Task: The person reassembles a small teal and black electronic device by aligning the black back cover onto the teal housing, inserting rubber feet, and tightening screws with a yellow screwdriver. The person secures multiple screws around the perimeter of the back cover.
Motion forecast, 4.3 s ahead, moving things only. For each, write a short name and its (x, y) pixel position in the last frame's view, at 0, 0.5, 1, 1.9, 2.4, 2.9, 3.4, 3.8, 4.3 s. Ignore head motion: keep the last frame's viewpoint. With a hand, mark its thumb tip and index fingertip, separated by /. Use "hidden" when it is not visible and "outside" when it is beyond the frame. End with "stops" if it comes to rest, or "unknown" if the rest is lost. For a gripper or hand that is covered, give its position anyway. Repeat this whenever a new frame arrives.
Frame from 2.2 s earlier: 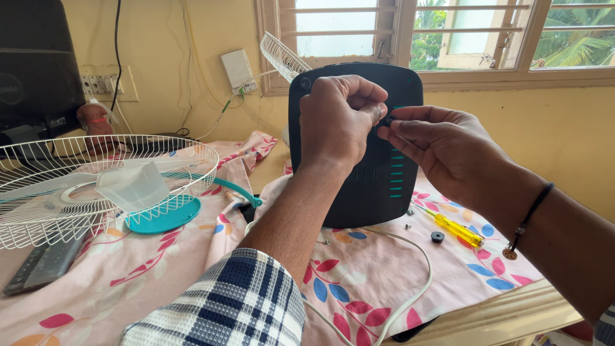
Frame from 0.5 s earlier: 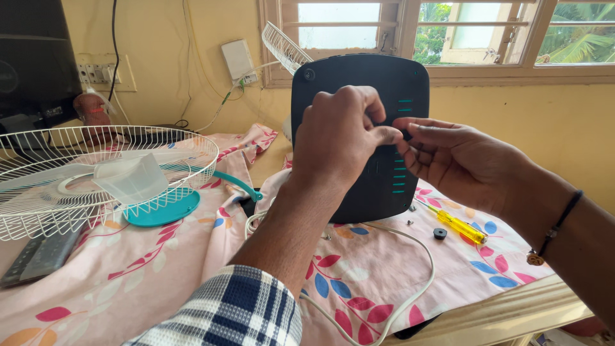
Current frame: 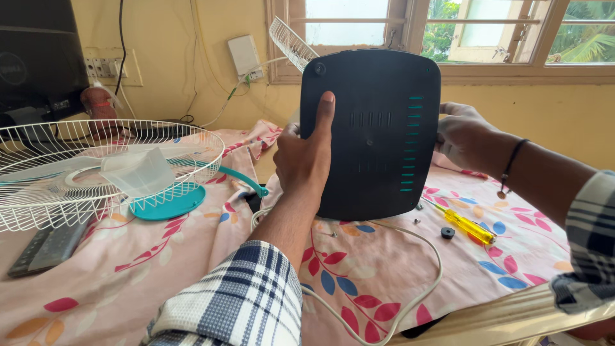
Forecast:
teal fan base with black cover: (370, 136) (363, 134) (326, 143) (333, 147) stops
black rubber foot: hidden hidden hidden (433, 108) (415, 99) (414, 91) (404, 91) (403, 107) hidden
left hand: (331, 100)/(318, 136) (310, 100)/(315, 140) (263, 103)/(276, 158) (272, 107)/(264, 131) (332, 79)/(313, 44) (408, 95)/(409, 85) (403, 93)/(396, 84) (398, 106)/(392, 103) (396, 112)/(388, 105)
right hand: (423, 124)/(422, 112) (383, 147)/(376, 136) (390, 159)/(389, 153) (443, 107)/(450, 97) (431, 102)/(432, 96) (431, 95)/(422, 90) (426, 93)/(417, 89) (423, 109)/(417, 104) (431, 114)/(426, 112)

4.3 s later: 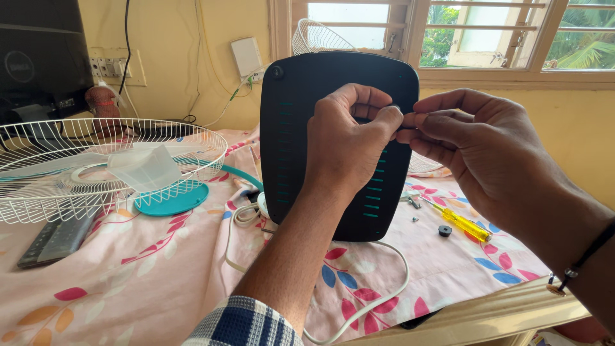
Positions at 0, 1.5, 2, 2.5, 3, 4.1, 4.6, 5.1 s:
black rubber foot: hidden (413, 88) (407, 85) (405, 78) (397, 72) (396, 71) hidden hidden
left hand: (393, 112)/(386, 105) (402, 88)/(410, 83) (396, 77)/(403, 69) (395, 82)/(402, 69) (388, 71)/(392, 66) (390, 68)/(387, 62) (393, 66)/(390, 62) (390, 72)/(350, 10)
right hand: (427, 114)/(423, 112) (428, 88)/(417, 93) (420, 85)/(412, 90) (416, 80)/(416, 78) (419, 89)/(420, 79) (410, 100)/(417, 80) stops

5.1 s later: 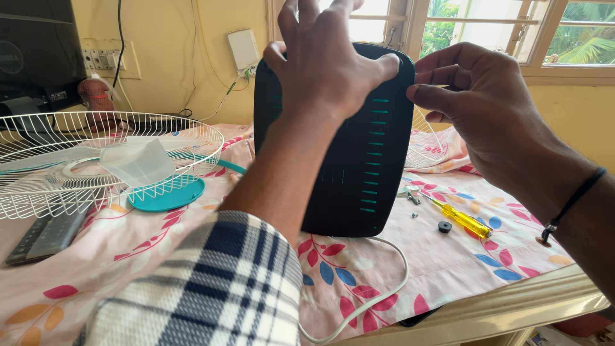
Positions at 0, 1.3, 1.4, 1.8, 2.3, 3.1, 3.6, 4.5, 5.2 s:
teal fan base with black cover: (332, 144) (332, 142) (332, 142) (336, 142) (344, 143) stops
black rubber foot: hidden (399, 63) (400, 63) (407, 65) (413, 64) (417, 68) (416, 70) (419, 67) (419, 66)
yellow screwdriver: (461, 218) (461, 218) (461, 218) (461, 218) (461, 218) (461, 218) (461, 218) (472, 143) (445, 103)
left hand: (392, 62)/outside (385, 71)/(361, 43) (385, 73)/(362, 43) (345, 68)/(273, 12) (345, 78)/(279, 31) (406, 78)/(349, 34) stops
right hand: (409, 95)/(416, 72) (404, 66)/(401, 72) (405, 66)/(402, 70) (411, 72)/(407, 77) (416, 71)/(420, 75) (419, 73)/(425, 79) (420, 78)/(419, 81) (472, 153)/(476, 154) (438, 121)/(443, 105)

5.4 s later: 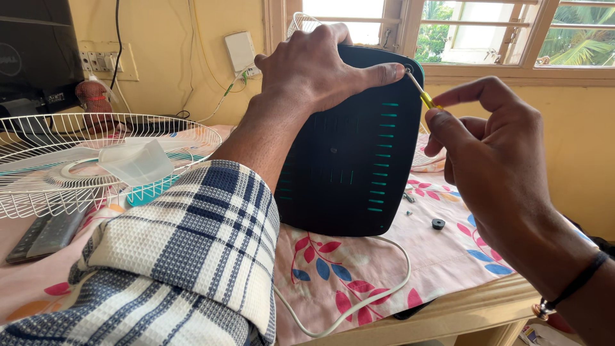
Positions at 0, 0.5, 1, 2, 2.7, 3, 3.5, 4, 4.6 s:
yellow screwdriver: (430, 104) (438, 119) (436, 119) (421, 114) (444, 107) (448, 106) (436, 101) (447, 102) (441, 84)
right hand: (431, 119)/(434, 105) (438, 107)/(429, 91) (441, 98)/(420, 88) (424, 125)/(427, 103) (438, 106)/(439, 88) (442, 104)/(441, 89) (446, 85)/(439, 79) (435, 94)/(439, 80) (429, 87)/(433, 68)

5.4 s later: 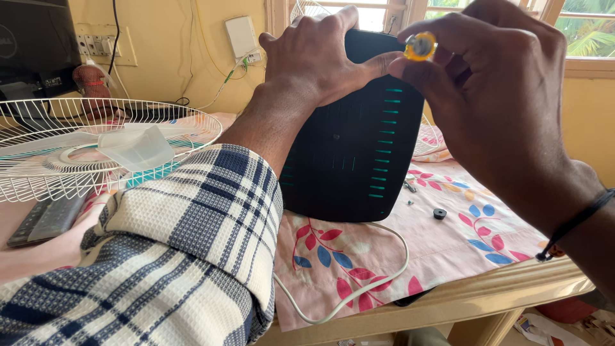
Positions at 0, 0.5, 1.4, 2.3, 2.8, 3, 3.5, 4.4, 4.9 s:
teal fan base with black cover: (342, 130) (342, 130) (359, 160) (369, 137) (364, 134) (368, 135) (367, 134) (336, 128) (336, 129)
yellow screwdriver: (420, 46) (387, 44) (386, 20) (382, 32) (365, 27) (369, 18) (366, 15) (370, 17) (362, 18)
left hand: (397, 67)/(351, 16) (380, 69)/(350, 22) (410, 20)/(359, 52) (383, 4)/(353, 8) (351, 15)/outside (356, 17)/outside (344, 11)/(337, 0) outside outside
right hand: (398, 65)/(413, 43) (380, 64)/(403, 49) (388, 34)/(417, 39) (427, 58)/(404, 55) (412, 58)/(420, 13) (408, 55)/(399, 31) (410, 58)/(402, 38) (405, 55)/(398, 35) (404, 55)/(398, 33)

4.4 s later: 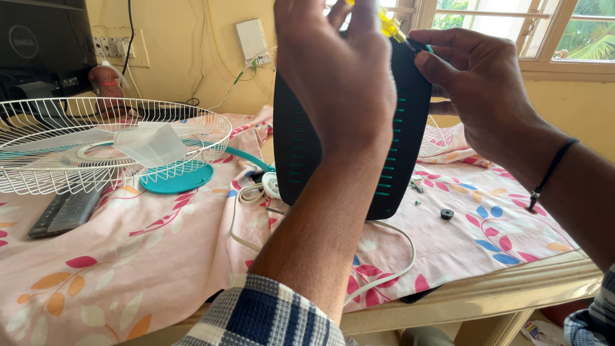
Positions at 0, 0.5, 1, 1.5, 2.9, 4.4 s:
teal fan base with black cover: (348, 130) (348, 130) (348, 130) (348, 130) (327, 136) (345, 131)
yellow screwdriver: (386, 23) (378, 24) (385, 17) (390, 24) hidden (384, 41)
left hand: outside (356, 2)/outside outside outside outside/(396, 17) (372, 29)/(367, 11)

